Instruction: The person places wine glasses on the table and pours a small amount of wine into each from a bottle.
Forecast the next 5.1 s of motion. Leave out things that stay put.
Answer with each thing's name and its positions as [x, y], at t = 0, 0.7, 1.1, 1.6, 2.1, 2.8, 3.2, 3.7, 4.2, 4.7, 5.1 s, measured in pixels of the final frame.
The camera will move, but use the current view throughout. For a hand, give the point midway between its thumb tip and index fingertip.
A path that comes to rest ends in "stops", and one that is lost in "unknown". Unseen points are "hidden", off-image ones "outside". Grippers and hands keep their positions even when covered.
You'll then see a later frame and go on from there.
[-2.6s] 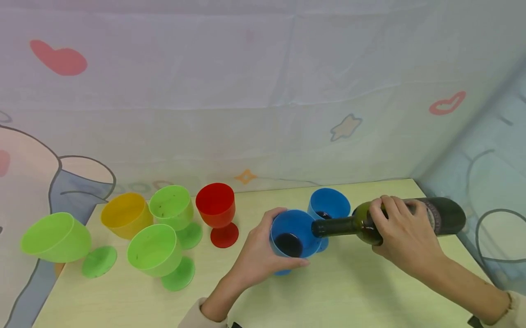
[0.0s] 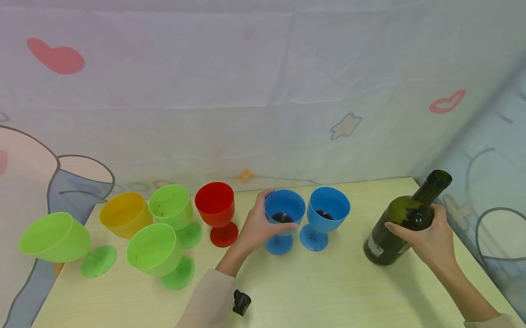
left hand: [281, 204] [282, 201] [283, 201] [284, 201] [285, 201] [276, 202] [265, 205] [247, 200] [229, 193] [221, 194] [220, 195]

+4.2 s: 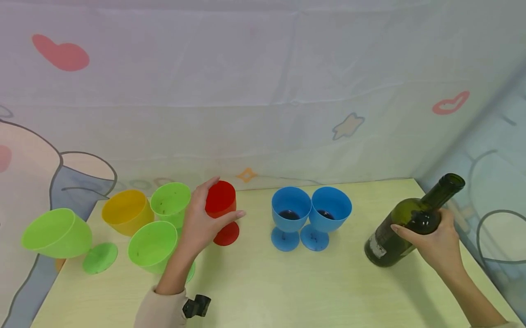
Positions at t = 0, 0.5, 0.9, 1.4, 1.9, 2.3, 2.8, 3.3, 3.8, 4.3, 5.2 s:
dark green wine bottle: [408, 225] [409, 225] [409, 225] [409, 224] [408, 225] [408, 225] [408, 225] [408, 224] [406, 225] [401, 224] [392, 224]
red plastic goblet: [220, 210] [220, 211] [221, 210] [221, 210] [222, 210] [221, 210] [221, 211] [224, 213] [230, 220] [238, 226] [258, 237]
left hand: [230, 192] [223, 192] [222, 193] [221, 193] [221, 192] [218, 192] [219, 194] [222, 196] [229, 204] [237, 211] [258, 223]

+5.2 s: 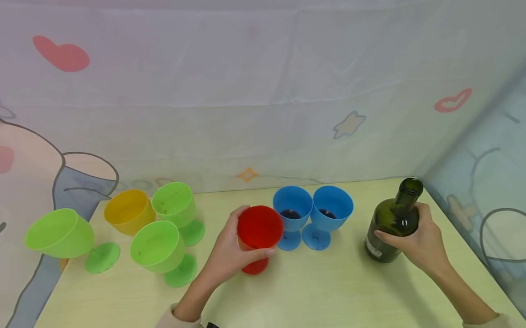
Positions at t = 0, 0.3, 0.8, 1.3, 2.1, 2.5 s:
dark green wine bottle: [394, 223] [388, 223] [384, 224] [377, 226] [385, 230] [386, 227]
red plastic goblet: [259, 237] [264, 240] [266, 244] [270, 244] [281, 247] hidden
left hand: [259, 222] [265, 226] [268, 230] [272, 230] [284, 235] unknown
right hand: [383, 215] [378, 215] [373, 218] [366, 222] [360, 228] [357, 226]

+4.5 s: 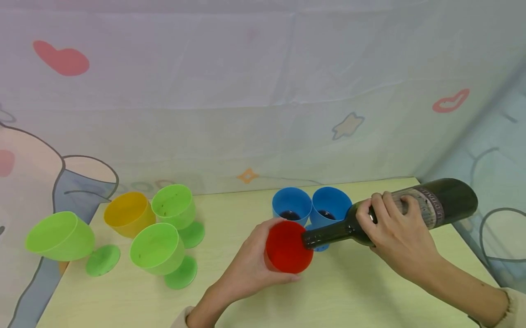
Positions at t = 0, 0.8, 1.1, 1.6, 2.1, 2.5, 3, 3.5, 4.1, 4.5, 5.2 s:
dark green wine bottle: [394, 214] [395, 213] [395, 213] [395, 214] [395, 214] [395, 214] [395, 214] [395, 214] [394, 219] [390, 224] [382, 228]
right hand: [358, 217] [358, 217] [358, 217] [358, 218] [359, 218] [359, 218] [359, 217] [358, 219] [360, 225] stops

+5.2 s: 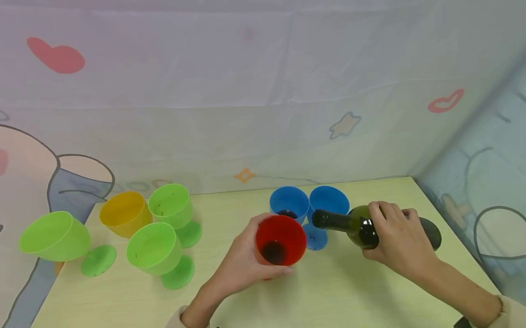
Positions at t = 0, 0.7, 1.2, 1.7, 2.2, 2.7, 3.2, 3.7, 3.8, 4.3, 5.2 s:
dark green wine bottle: [379, 228] [388, 215] [392, 215] [395, 215] [398, 216] [400, 215] [402, 216] [405, 216] stops
red plastic goblet: [278, 247] [257, 238] [250, 230] [247, 221] [248, 218] stops
left hand: [281, 235] [260, 224] [251, 216] [247, 206] [247, 202] [248, 201] [249, 200] [248, 199] [248, 199] [248, 199] [239, 200]
right hand: [360, 226] [376, 210] [382, 205] [387, 206] [392, 205] [394, 205] [396, 204] [399, 205] stops

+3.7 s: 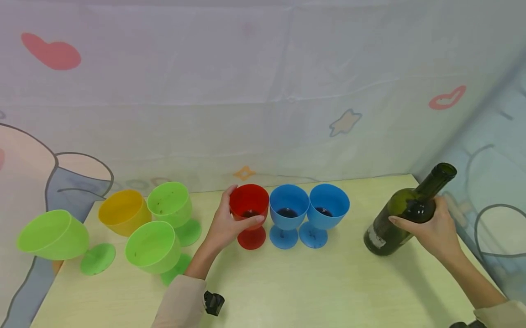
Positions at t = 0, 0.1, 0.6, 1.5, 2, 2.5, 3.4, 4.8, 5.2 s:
left hand: [247, 198] [247, 198] [247, 198] [238, 199] [226, 209] [205, 217] [155, 234] stops

